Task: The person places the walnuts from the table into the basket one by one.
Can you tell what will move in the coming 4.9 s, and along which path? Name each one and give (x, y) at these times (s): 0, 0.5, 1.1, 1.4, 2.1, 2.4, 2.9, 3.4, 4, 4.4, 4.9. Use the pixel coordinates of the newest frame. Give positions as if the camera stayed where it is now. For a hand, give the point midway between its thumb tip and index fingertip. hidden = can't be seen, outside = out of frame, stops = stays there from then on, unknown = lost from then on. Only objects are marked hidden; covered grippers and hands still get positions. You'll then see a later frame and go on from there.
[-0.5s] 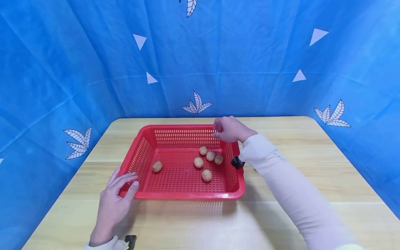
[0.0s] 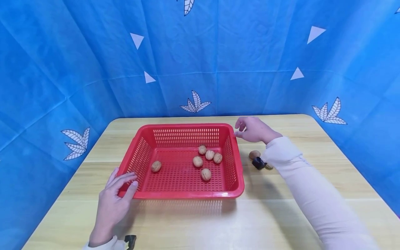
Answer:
light brown walnut: (254, 156) (254, 156) (254, 155) (254, 155) (254, 147) (250, 144) (245, 136) (237, 132) (221, 133) (211, 139) (207, 149)
right hand: (234, 133) (248, 145) (250, 154) (250, 154) (249, 146) (246, 143) (241, 135) (232, 131) (216, 135) (207, 140) (202, 151)

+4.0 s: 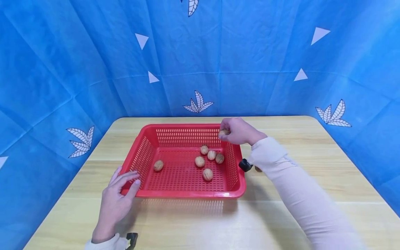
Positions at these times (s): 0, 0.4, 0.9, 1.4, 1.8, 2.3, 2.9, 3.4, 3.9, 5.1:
light brown walnut: (223, 134) (214, 140) (209, 149) (211, 161) stops
right hand: (218, 135) (209, 141) (204, 151) (205, 163) (206, 163) (205, 158) (217, 142) (240, 136) (263, 148) (272, 164)

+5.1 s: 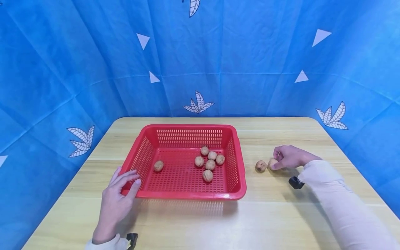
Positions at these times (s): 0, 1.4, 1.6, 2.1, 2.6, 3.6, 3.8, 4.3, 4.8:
light brown walnut: (273, 164) (260, 140) (255, 138) (239, 132) (224, 133) (206, 142) (205, 143) (197, 148) (193, 150)
right hand: (272, 165) (255, 140) (250, 139) (233, 134) (219, 134) (202, 143) (201, 145) (192, 149) (191, 149)

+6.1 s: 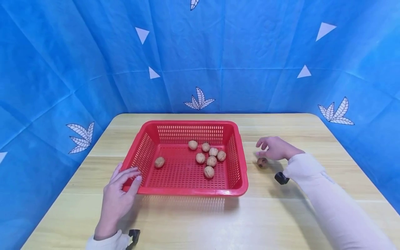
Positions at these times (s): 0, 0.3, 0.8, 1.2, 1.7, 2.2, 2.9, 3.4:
walnut with dark spots: (262, 162) (260, 161) (258, 148) (244, 132) (213, 134) (198, 143) (192, 153) (189, 155)
right hand: (254, 151) (256, 164) (254, 151) (238, 135) (207, 136) (192, 145) (185, 154) (201, 138)

